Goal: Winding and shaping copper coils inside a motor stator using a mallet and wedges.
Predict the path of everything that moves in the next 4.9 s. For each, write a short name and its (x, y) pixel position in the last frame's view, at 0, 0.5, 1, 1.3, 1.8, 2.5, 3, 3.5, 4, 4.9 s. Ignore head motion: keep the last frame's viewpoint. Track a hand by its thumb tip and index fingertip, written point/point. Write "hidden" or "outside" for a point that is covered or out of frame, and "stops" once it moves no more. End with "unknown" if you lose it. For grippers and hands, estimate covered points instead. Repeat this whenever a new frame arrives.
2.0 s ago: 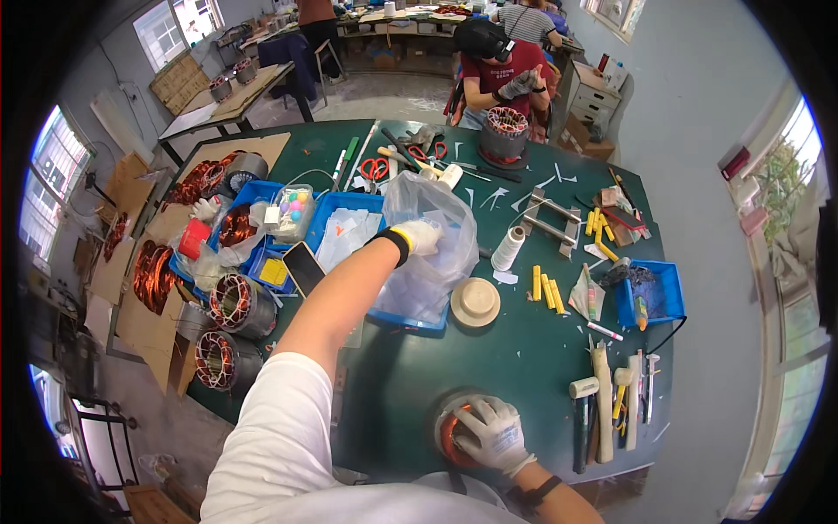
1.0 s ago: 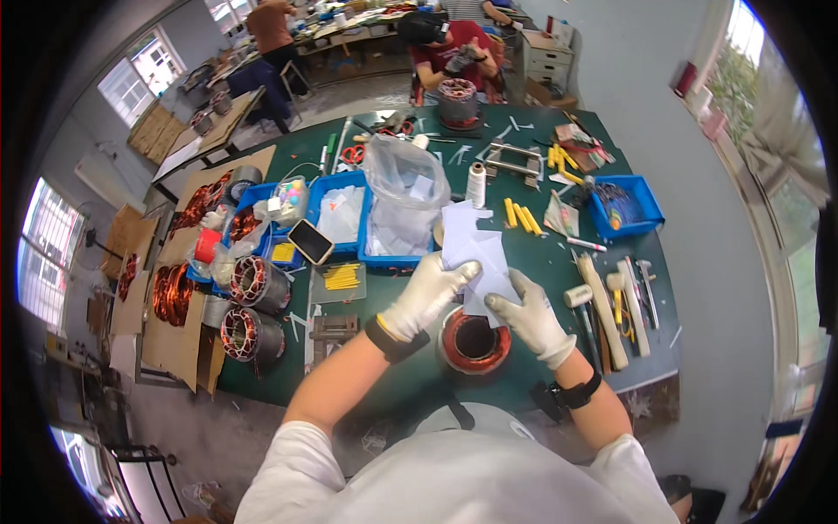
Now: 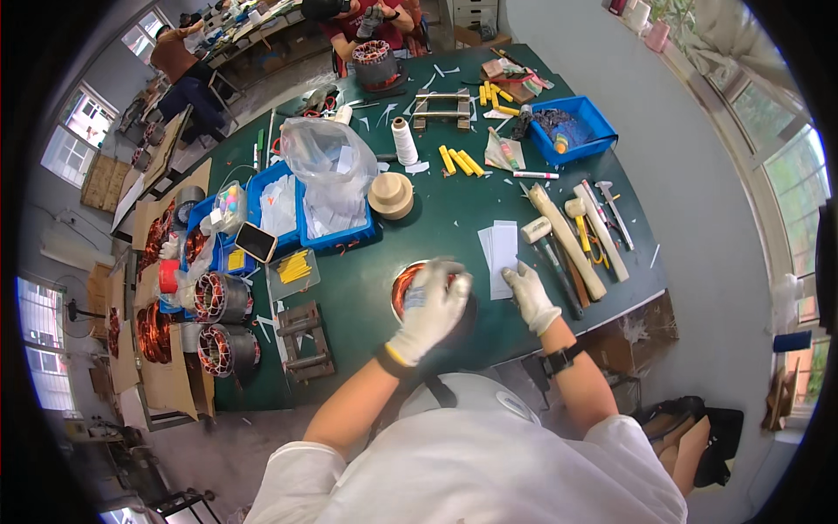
white insulation paper sheets: (500, 255) (499, 273) stops
wooden chair with patterned cushion: hidden hidden (522, 428) (503, 441) (472, 465) (481, 452) (503, 436) hidden hidden hidden
left hand: (463, 277)/(456, 267) (371, 381)/(370, 377) (371, 355)/(371, 350) (362, 359)/(362, 354) (348, 363)/(349, 357) (368, 363)/(371, 357) (311, 472)/(313, 465) (322, 518)/(316, 518) (389, 426)/(390, 420) (396, 453)/(393, 450)
right hand: (503, 273)/(500, 270) (539, 399)/(542, 393) (538, 451)/(541, 449) (507, 443)/(507, 432) (484, 433)/(486, 431) (444, 474)/(439, 475) (483, 522)/(476, 522) (628, 462)/(629, 459) (522, 387)/(522, 377) (547, 426)/(552, 423)

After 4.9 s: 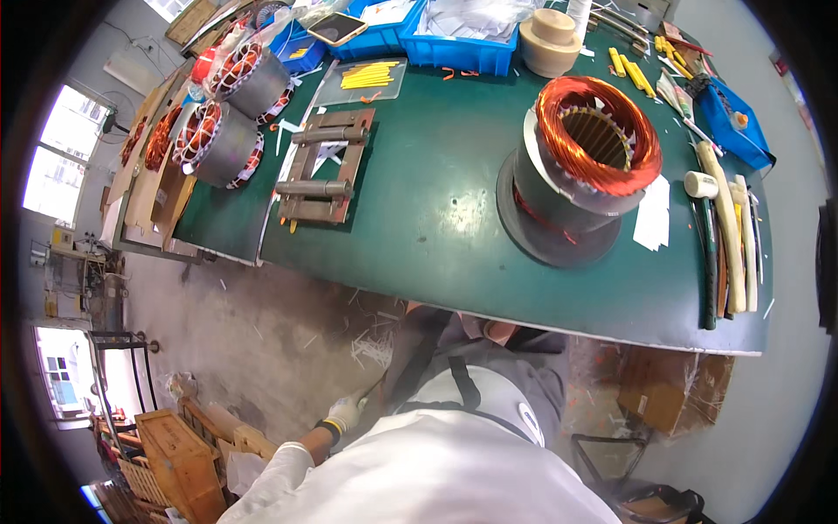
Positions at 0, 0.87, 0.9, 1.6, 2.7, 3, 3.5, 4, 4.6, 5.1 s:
stator with untied copper coils: (583, 160) (583, 160) (583, 160) (583, 160) (583, 160) (583, 160) (583, 160) (586, 163) (586, 175) (563, 189)
left hand: (365, 400)/(364, 393) (299, 468)/(292, 462) (298, 463)/(292, 456) (381, 364)/(383, 372) (401, 322)/(399, 314) (337, 361)/(373, 339) (430, 85)/(445, 82) (623, 204)/(599, 164) (625, 212)/(605, 187) (592, 241)/(569, 211)
right hand: (563, 455)/(567, 453) (668, 500)/(670, 500) (672, 496)/(673, 496) (561, 386)/(562, 379) (563, 372)/(567, 374) (597, 377)/(590, 358) (651, 245)/(668, 198) (636, 222)/(656, 183) (610, 167)/(608, 153) (589, 187)/(585, 172)

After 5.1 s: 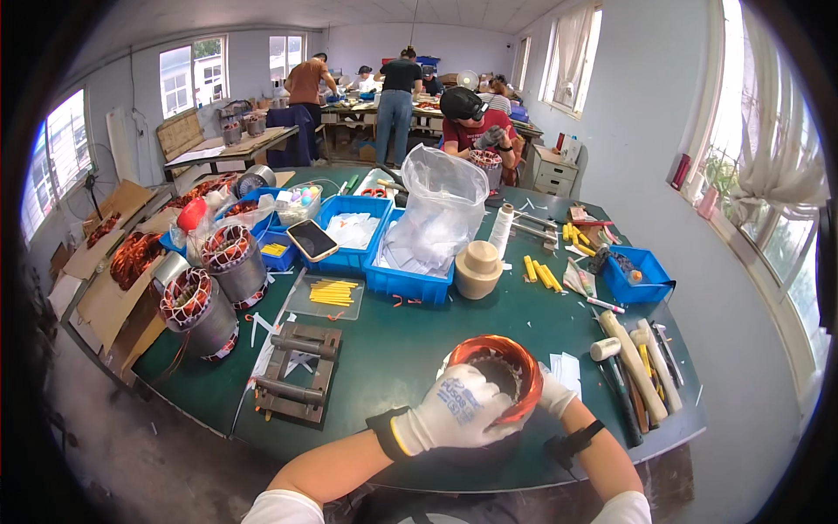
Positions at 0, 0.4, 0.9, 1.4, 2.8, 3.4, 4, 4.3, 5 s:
left hand: (515, 425)/(496, 409) (508, 408)/(490, 406) (498, 402)/(487, 404) (492, 403)/(489, 405) (496, 410)/(492, 408) (485, 404)/(479, 407) (479, 407)/(475, 405) (482, 405)/(475, 404) (456, 433)/(461, 404)
right hand: (510, 382)/(506, 370) (559, 429)/(562, 403) (548, 429)/(571, 392) (547, 430)/(564, 402) (554, 429)/(566, 406) (624, 415)/(654, 393) (616, 426)/(635, 412) (644, 422)/(654, 411) (646, 423)/(648, 419)

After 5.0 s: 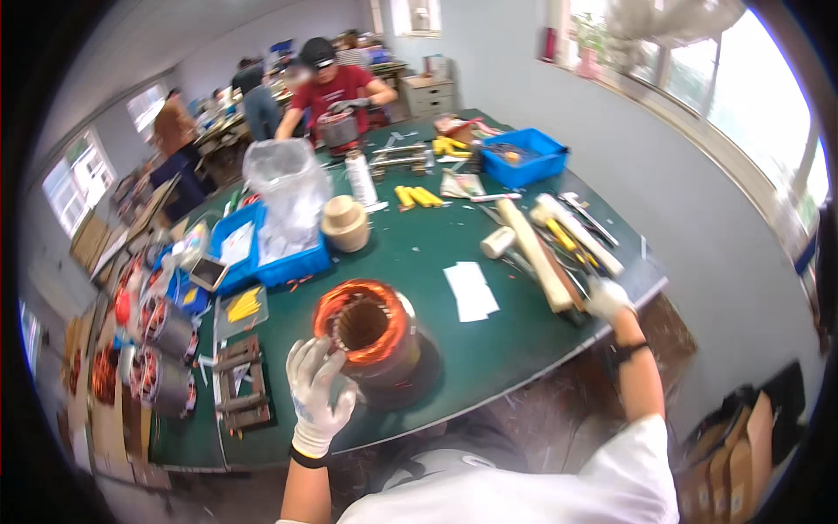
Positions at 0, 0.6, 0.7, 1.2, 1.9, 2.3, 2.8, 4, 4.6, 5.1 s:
metal roller stand: (242, 384) (244, 384) (245, 384) (269, 368) stops
long thin metal rod: hidden (553, 285) (545, 277) (533, 271) (531, 267) (524, 274) (523, 271) (521, 265) stops
bunch of white paper strips: hidden hidden hidden hidden hidden hidden hidden (219, 349) (225, 350) (188, 355)
left hand: (353, 382)/(341, 355) (281, 421)/(242, 392) (283, 420)/(246, 392) (302, 388)/(276, 380) (230, 380)/(226, 357) (240, 372)/(230, 359) (235, 367)/(228, 358) (226, 360)/(216, 353) (236, 367)/(226, 358) (183, 356)/(187, 352)
right hand: (592, 296)/(594, 291) (540, 360)/(538, 346) (530, 349)/(527, 335) (500, 325)/(500, 316) (497, 332)/(496, 320) (494, 333)/(494, 324) stops

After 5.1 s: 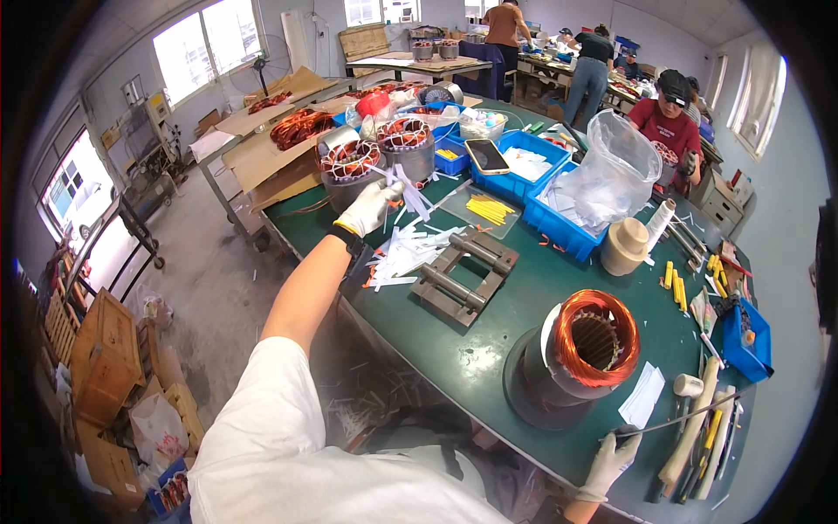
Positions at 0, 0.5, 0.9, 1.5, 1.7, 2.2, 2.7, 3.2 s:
long thin metal rod: (678, 418) (679, 438) (685, 422) outside outside (668, 492) (682, 522) (672, 454)
bunch of white paper strips: (407, 190) (433, 263) (582, 501) (574, 515) (582, 505) outside outside (573, 508)
left hand: (403, 186)/(407, 186) (444, 254)/(459, 256) (579, 513)/(589, 505) (597, 523)/outside (582, 522)/(576, 523) outside outside/(581, 520) (574, 516)/outside
right hand: (612, 437)/(621, 430) (617, 448)/(624, 437) (602, 491)/(601, 472) outside outside (596, 522)/outside outside (598, 510)/(596, 502)

